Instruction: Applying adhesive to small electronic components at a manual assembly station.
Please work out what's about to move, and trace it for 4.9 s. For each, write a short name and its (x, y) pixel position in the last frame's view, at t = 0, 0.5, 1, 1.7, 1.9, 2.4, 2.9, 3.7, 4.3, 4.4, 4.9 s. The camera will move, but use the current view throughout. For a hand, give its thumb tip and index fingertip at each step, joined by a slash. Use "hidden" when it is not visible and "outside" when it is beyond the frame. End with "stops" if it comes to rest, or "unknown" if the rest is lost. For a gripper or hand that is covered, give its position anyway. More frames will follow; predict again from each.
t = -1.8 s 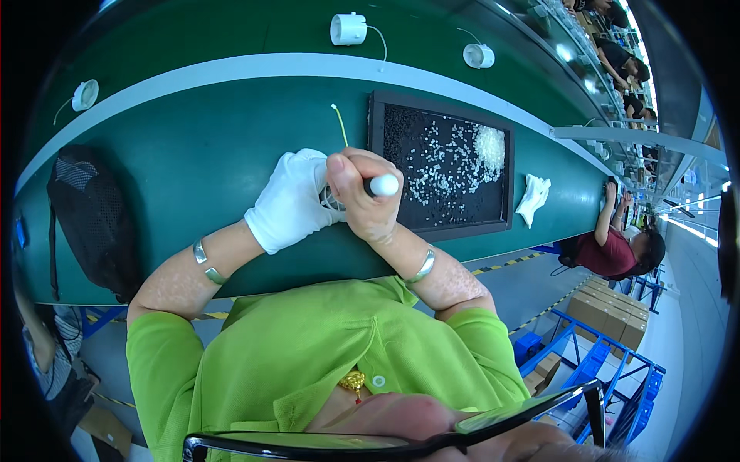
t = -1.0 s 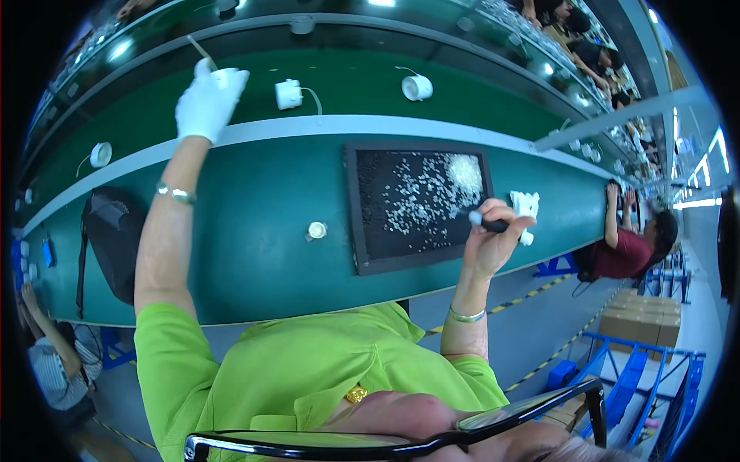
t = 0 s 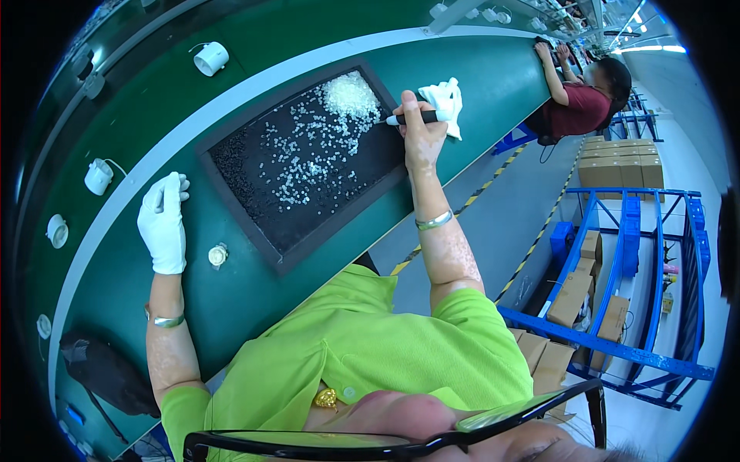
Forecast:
black and white screwdriver-like tool: (416, 117) (411, 117) (421, 126) (407, 131) (409, 130) (432, 133) (393, 118) (305, 148) (346, 128) (387, 119) (426, 124)
left hand: (173, 179)/(179, 176) (179, 182)/(184, 176) (179, 182)/(181, 174) (179, 183)/(182, 176) (180, 182)/(182, 176) (184, 181)/(186, 174) (211, 193)/(207, 178) (247, 191)/(244, 175) (215, 180)/(205, 149) (215, 170)/(207, 141) (338, 52)/(313, 17)
right hand: (408, 93)/(399, 111) (397, 97)/(393, 115) (413, 100)/(404, 122) (391, 110)/(387, 129) (397, 110)/(392, 125) (448, 113)/(422, 127) (422, 90)/(385, 111) (330, 102)/(298, 142) (370, 90)/(340, 118) (421, 92)/(386, 113) (457, 112)/(427, 118)

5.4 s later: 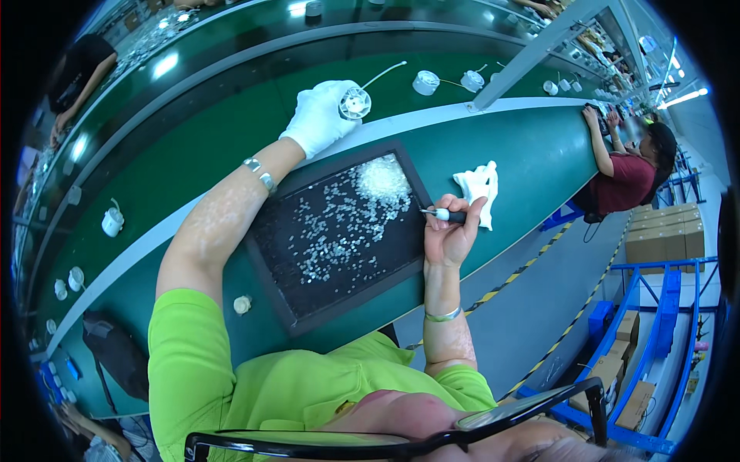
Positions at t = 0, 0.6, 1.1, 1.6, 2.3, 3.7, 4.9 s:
black and white screwdriver-like tool: (454, 216) (407, 218) (296, 251) (274, 250) (262, 261) (296, 274) (440, 215)
white round housing with wire: (354, 104) (242, 279) (263, 282) (274, 277) (287, 275) (257, 263) (129, 191)
white round housing with wire: (425, 82) (425, 82) (425, 82) (425, 82) (425, 82) (425, 82) (284, 128)
left hand: (355, 119)/(354, 95) (263, 290)/(239, 256) (275, 300)/(258, 265) (276, 294)/(259, 266) (274, 292)/(260, 266) (250, 281)/(227, 244) (288, 128)/(275, 101)
right hand: (487, 203)/(456, 211) (447, 187)/(404, 215) (327, 203)/(290, 253) (290, 207)/(270, 245) (257, 235)/(259, 261) (272, 258)/(274, 286) (421, 197)/(424, 201)

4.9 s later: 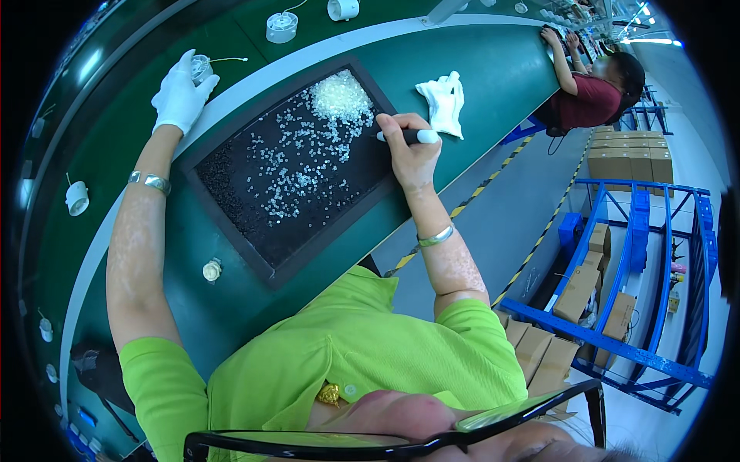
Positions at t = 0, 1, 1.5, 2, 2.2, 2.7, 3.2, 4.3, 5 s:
black and white screwdriver-like tool: (407, 136) (406, 130) (233, 220) (211, 239) (207, 244) (210, 277) (205, 268) (408, 129) (407, 128)
white round housing with wire: (199, 69) (201, 292) (195, 295) (190, 301) (188, 303) (175, 308) (180, 305) (65, 245) (65, 245)
white round housing with wire: (281, 27) (281, 27) (281, 27) (281, 27) (281, 27) (281, 27) (281, 27) (128, 139) (126, 143)
left hand: (211, 76)/(192, 51) (228, 288)/(203, 252) (236, 282)/(207, 246) (230, 274)/(205, 250) (230, 272)/(207, 251) (228, 277)/(212, 272) (235, 276)/(216, 256) (143, 129)/(113, 125) (142, 137)/(115, 134)
right hand: (382, 118)/(386, 122) (402, 106)/(394, 122) (257, 150)/(234, 221) (205, 197)/(211, 241) (197, 210)/(209, 247) (177, 277)/(208, 281) (176, 272)/(202, 276) (392, 112)/(390, 118) (385, 113)/(385, 119)

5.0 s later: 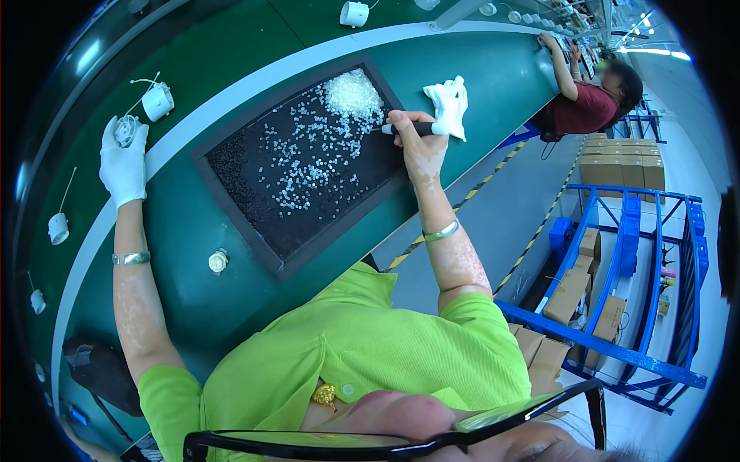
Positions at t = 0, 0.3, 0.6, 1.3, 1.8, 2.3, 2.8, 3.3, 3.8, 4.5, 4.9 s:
black and white screwdriver-like tool: (414, 128) (419, 135) (414, 136) (417, 133) (260, 218) (238, 218) (229, 224) (245, 254) (264, 242) (421, 128) (415, 125)
white round housing with wire: (126, 131) (122, 130) (108, 140) (213, 255) (241, 242) (246, 240) (244, 241) (248, 247) (229, 238) (93, 150) (63, 218)
left hand: (142, 125)/(114, 120) (136, 127)/(111, 123) (126, 129)/(98, 130) (238, 276)/(208, 239) (246, 272)/(221, 236) (245, 265)/(225, 233) (241, 259)/(221, 233) (245, 265)/(227, 264) (240, 258)/(214, 224) (103, 137)/(76, 156) (149, 156)/(111, 154)
right hand: (394, 112)/(392, 118) (398, 112)/(401, 124) (398, 115)/(394, 133) (405, 111)/(399, 122) (297, 148)/(261, 210) (225, 183)/(237, 224) (209, 199)/(229, 231) (209, 249)/(231, 257) (220, 243)/(245, 260) (408, 108)/(401, 119) (398, 108)/(394, 115)

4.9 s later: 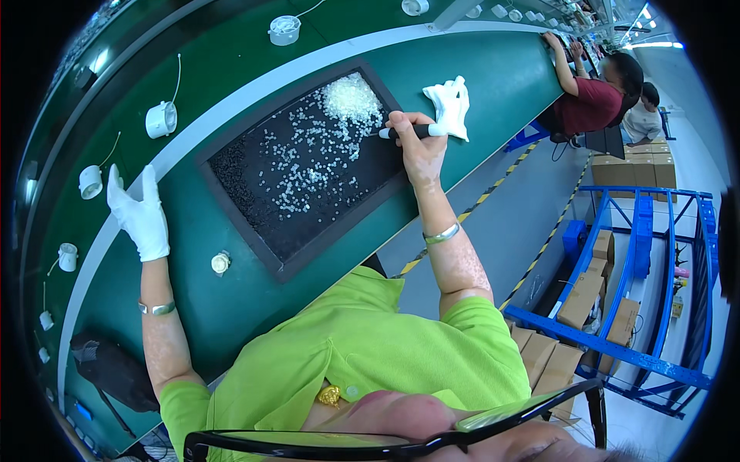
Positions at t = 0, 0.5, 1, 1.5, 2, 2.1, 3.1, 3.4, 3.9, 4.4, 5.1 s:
black and white screwdriver-like tool: (413, 131) (411, 133) (406, 135) (414, 135) (430, 141) (430, 140) (431, 136) stops
white round housing with wire: (284, 30) (284, 30) (284, 30) (284, 30) (284, 30) (284, 30) (284, 30) (284, 30) (131, 106) (105, 160) (102, 179)
right hand: (393, 114)/(391, 121) (391, 115)/(390, 124) (386, 124)/(383, 127) (401, 112)/(398, 128) (435, 117)/(420, 133) (436, 116)/(420, 132) (439, 113)/(423, 127) (441, 113)/(425, 128) (438, 115)/(423, 130) (441, 115)/(425, 129) (447, 116)/(429, 129)

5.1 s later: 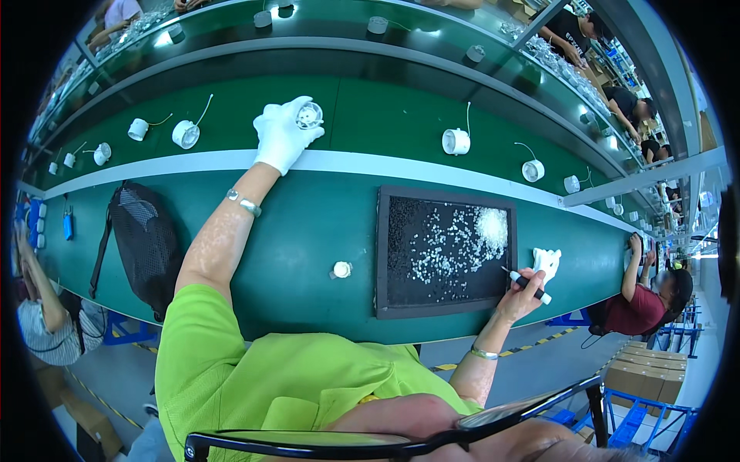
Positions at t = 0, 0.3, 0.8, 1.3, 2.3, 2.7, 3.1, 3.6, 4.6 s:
black and white screwdriver-like tool: (527, 285) (532, 282) (442, 253) (432, 236) (433, 227) (423, 238) (421, 239) (510, 254) (527, 255)
white round housing with wire: (308, 117) (349, 217) (358, 257) (379, 252) (392, 248) (393, 246) (393, 246) (351, 140) (318, 117)
left hand: (319, 134)/(309, 103) (351, 240)/(362, 199) (362, 279)/(367, 240) (378, 271)/(385, 235) (397, 256)/(400, 231) (399, 254)/(397, 238) (399, 255)/(395, 243) (370, 143)/(353, 108) (403, 182)/(403, 165)
right hand: (544, 274)/(527, 277) (551, 275)/(533, 272) (471, 229)/(439, 247) (470, 215)/(430, 235) (450, 207)/(427, 226) (409, 222)/(406, 242) (404, 217)/(403, 242) (517, 243)/(493, 253) (523, 238)/(515, 246)

